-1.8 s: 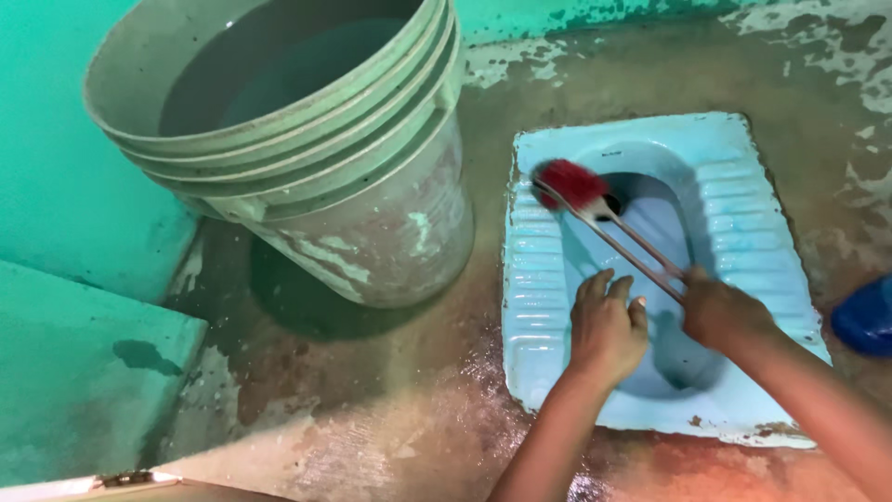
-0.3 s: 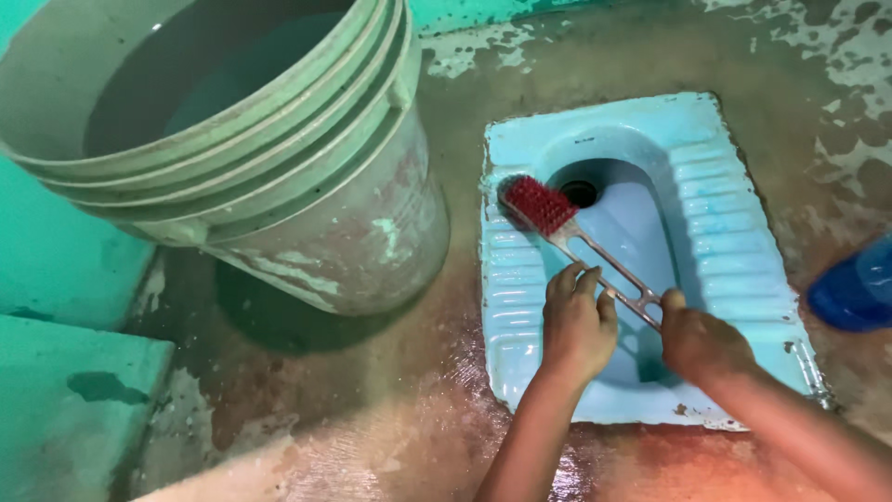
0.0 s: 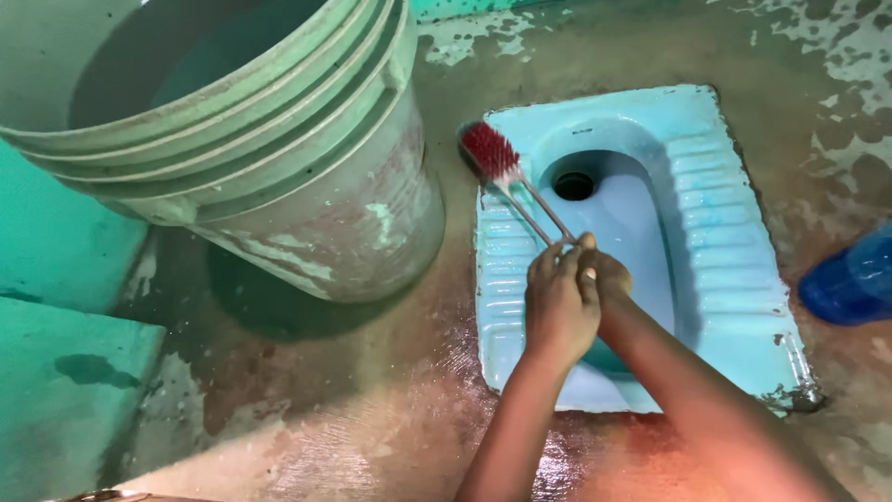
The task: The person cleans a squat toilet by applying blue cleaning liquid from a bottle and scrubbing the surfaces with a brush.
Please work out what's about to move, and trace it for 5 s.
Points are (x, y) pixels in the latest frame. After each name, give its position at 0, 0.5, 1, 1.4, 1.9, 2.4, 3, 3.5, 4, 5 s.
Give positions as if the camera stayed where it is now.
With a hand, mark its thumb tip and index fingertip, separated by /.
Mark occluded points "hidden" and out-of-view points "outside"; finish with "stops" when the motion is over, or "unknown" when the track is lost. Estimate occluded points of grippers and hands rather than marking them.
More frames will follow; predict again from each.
long-handled toilet brush with red bristles: (548, 229) (579, 263) (539, 211) (531, 219) (520, 173) (488, 222) (500, 208) (491, 229) (501, 230) (513, 221)
left hand: (588, 273)/(577, 249) (579, 262)/(558, 245) (594, 285)/(563, 245) (539, 270)/(541, 246) (565, 241)/(552, 248) (515, 298)/(498, 330) (511, 274)/(498, 306) (513, 298)/(496, 339) (515, 305)/(504, 344) (523, 289)/(510, 329)
right hand: (572, 287)/(582, 273) (594, 299)/(588, 269) (542, 222)/(540, 203) (563, 284)/(529, 223) (487, 227)/(508, 215) (454, 270)/(474, 268) (460, 261)/(486, 257) (457, 287)/(476, 280) (467, 290)/(483, 282) (477, 287)/(488, 275)

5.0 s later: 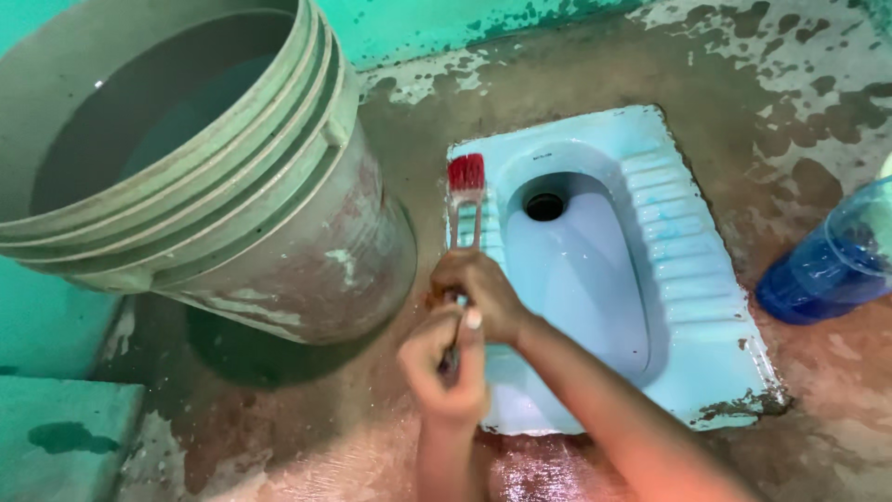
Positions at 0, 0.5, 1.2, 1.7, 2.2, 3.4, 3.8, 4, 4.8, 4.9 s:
long-handled toilet brush with red bristles: (464, 250) (471, 231) (473, 238) (467, 233) (464, 222) (580, 202) (536, 213) (663, 198) (693, 221) (649, 223)
left hand: (470, 316)/(462, 355) (488, 292)/(482, 320) (488, 304)/(480, 334) (483, 303)/(477, 315) (488, 297)/(475, 300) (633, 299)/(588, 319) (623, 307)/(585, 326) (737, 328)/(684, 330) (777, 362)/(718, 374) (737, 359)/(683, 378)
right hand: (440, 314)/(450, 301) (449, 290)/(465, 279) (447, 287)/(468, 285) (450, 291)/(463, 280) (439, 275)/(459, 273) (544, 250)/(575, 251) (521, 267)/(549, 260) (620, 246)/(650, 251) (645, 273)/(675, 282) (612, 279)/(644, 286)

